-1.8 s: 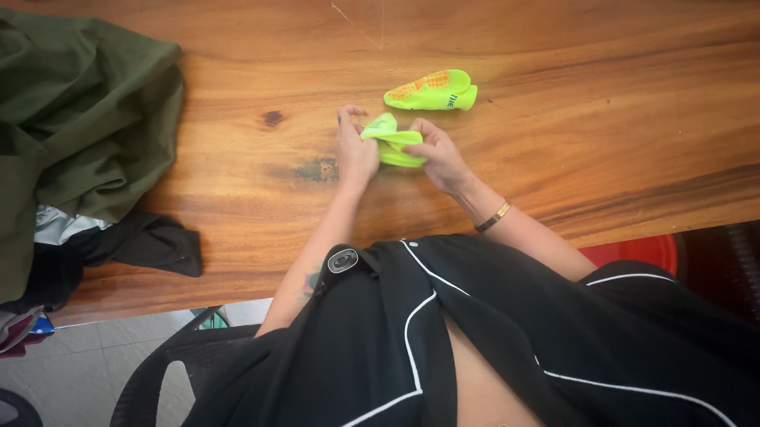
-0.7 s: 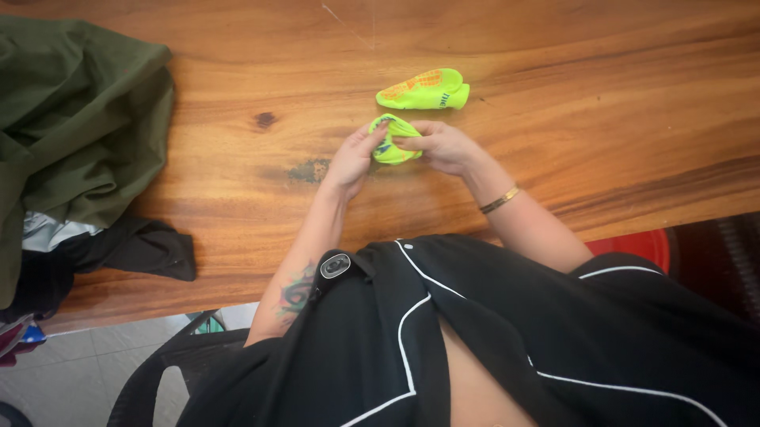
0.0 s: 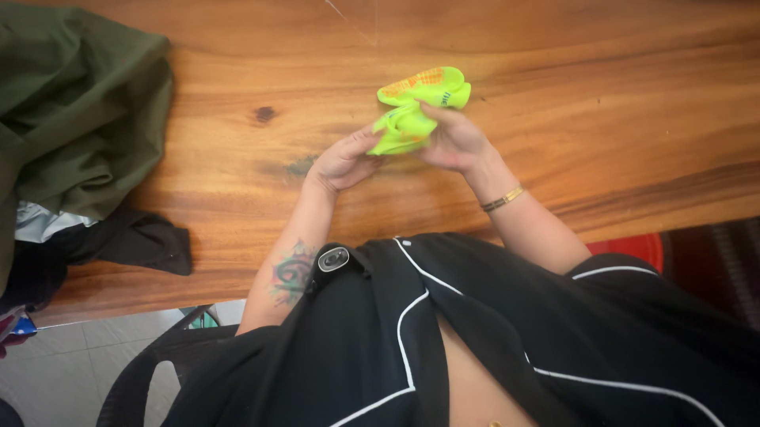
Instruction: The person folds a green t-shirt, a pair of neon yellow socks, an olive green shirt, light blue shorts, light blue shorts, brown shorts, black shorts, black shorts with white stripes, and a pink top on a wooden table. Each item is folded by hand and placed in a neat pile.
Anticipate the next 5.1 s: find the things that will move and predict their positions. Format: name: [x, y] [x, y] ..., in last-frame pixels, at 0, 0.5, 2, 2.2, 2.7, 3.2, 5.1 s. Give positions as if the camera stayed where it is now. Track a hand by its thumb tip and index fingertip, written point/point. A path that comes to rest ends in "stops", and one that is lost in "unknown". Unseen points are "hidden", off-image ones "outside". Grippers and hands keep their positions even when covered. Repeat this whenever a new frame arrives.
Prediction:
neon yellow sock with printed logo: [401, 129] [393, 152] [390, 177] [381, 171] [405, 151] [408, 123] [618, 10]
neon yellow sock with orange grips: [425, 88] [425, 88] hidden [365, 138] hidden hidden hidden
left hand: [375, 135]/[397, 126] [370, 140]/[380, 143] [369, 150]/[377, 135] [365, 143]/[376, 128] [386, 123]/[368, 96] [390, 140]/[395, 127] unknown
right hand: [424, 110]/[396, 106] [424, 131]/[411, 131] [382, 152]/[389, 143] [377, 172]/[378, 147] [402, 132]/[401, 135] [443, 126]/[454, 112] [378, 143]/[374, 133]

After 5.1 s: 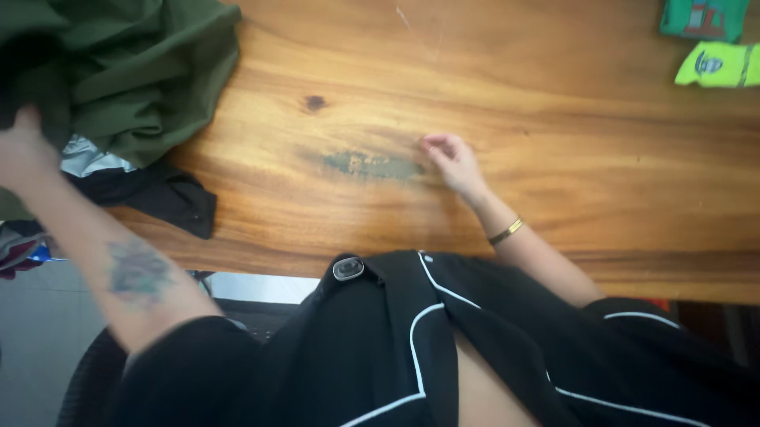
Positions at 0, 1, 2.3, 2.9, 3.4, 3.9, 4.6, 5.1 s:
olive green garment: hidden [438, 111] [459, 101] [439, 98] [498, 160] [430, 87] hidden hidden
right hand: [426, 151]/[422, 141] [535, 125]/[563, 83] [428, 200]/[454, 189] [458, 128]/[465, 91] unknown

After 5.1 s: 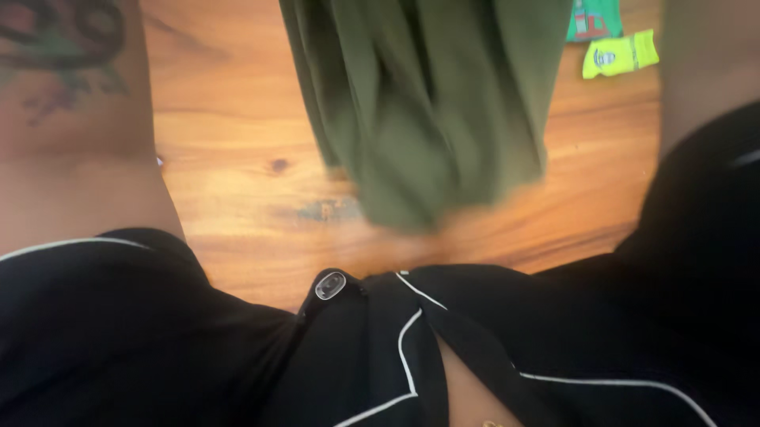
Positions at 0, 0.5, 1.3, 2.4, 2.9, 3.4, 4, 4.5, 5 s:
olive green garment: hidden [467, 40] [393, 91] [351, 134] [376, 141] [378, 120] [376, 101] [372, 93] [381, 101]

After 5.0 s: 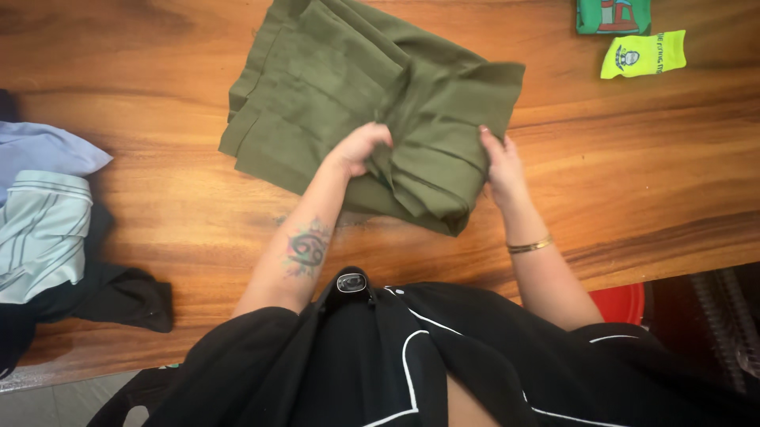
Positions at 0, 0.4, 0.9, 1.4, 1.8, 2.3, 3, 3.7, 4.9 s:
olive green garment: [374, 113] [368, 118] [358, 143] [363, 137] [361, 134] [499, 107] [680, 148] hidden [556, 251]
pale blue striped shorts: [45, 235] [45, 235] [45, 235] [45, 235] [45, 235] hidden hidden outside [313, 192]
left hand: [388, 140]/[397, 125] [436, 149]/[423, 109] [335, 148]/[364, 147] [266, 181]/[243, 173] [307, 197]/[272, 190] [448, 143]/[447, 133] [581, 192]/[584, 188] [78, 236]/[23, 229] [294, 186]/[279, 168]
right hand: [483, 134]/[492, 123] [474, 144]/[464, 140] [329, 113]/[329, 108] [391, 101]/[402, 59] [399, 73]/[417, 58] [531, 111]/[531, 84] [588, 136]/[640, 121] [525, 130]/[580, 95] [399, 153]/[405, 139]

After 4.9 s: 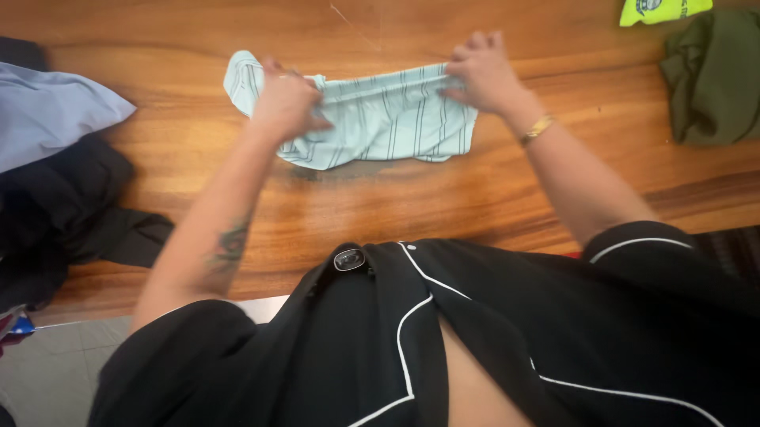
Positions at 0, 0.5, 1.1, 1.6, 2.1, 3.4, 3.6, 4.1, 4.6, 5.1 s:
pale blue striped shorts: [362, 115] outside [434, 55] [440, 43] [491, 14] outside [407, 60] [403, 69] [384, 24] outside
left hand: [329, 127]/[313, 107] [248, 33]/[220, 4] [298, 12]/[309, 19] [312, 25]/outside outside [371, 44]/[365, 23] [373, 188]/[399, 168] [357, 147]/[358, 145] [347, 88]/[296, 77] outside
right hand: [440, 92]/[446, 76] outside outside [606, 4]/[608, 5] unknown

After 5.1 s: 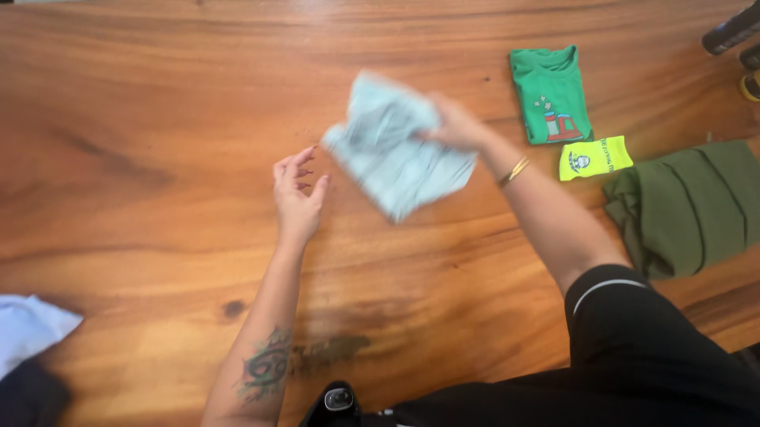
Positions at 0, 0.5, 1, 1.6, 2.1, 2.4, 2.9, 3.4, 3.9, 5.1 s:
pale blue striped shorts: [399, 145] [475, 32] [483, 186] stops
plain light blue shorts: [30, 330] [30, 330] outside [435, 275] [456, 284] [435, 309] [390, 272] [381, 266] [397, 276] [390, 274]
left hand: [327, 182]/[314, 157] [282, 218]/[273, 196] [67, 301]/[41, 301] [396, 351]/[397, 333] [411, 271]/[400, 259] [422, 301]/[404, 255] [291, 283]/[299, 262] [370, 309]/[357, 262] [373, 279]/[363, 232] [345, 264]/[330, 260]
right hand: [414, 139]/[413, 109] [459, 55]/[484, 28] [407, 180]/[416, 154] [421, 260]/[413, 242] [448, 250]/[452, 201] [435, 283]/[433, 259] [507, 214]/[510, 210] [422, 304]/[414, 259] [415, 247]/[412, 221] [436, 263]/[415, 249]

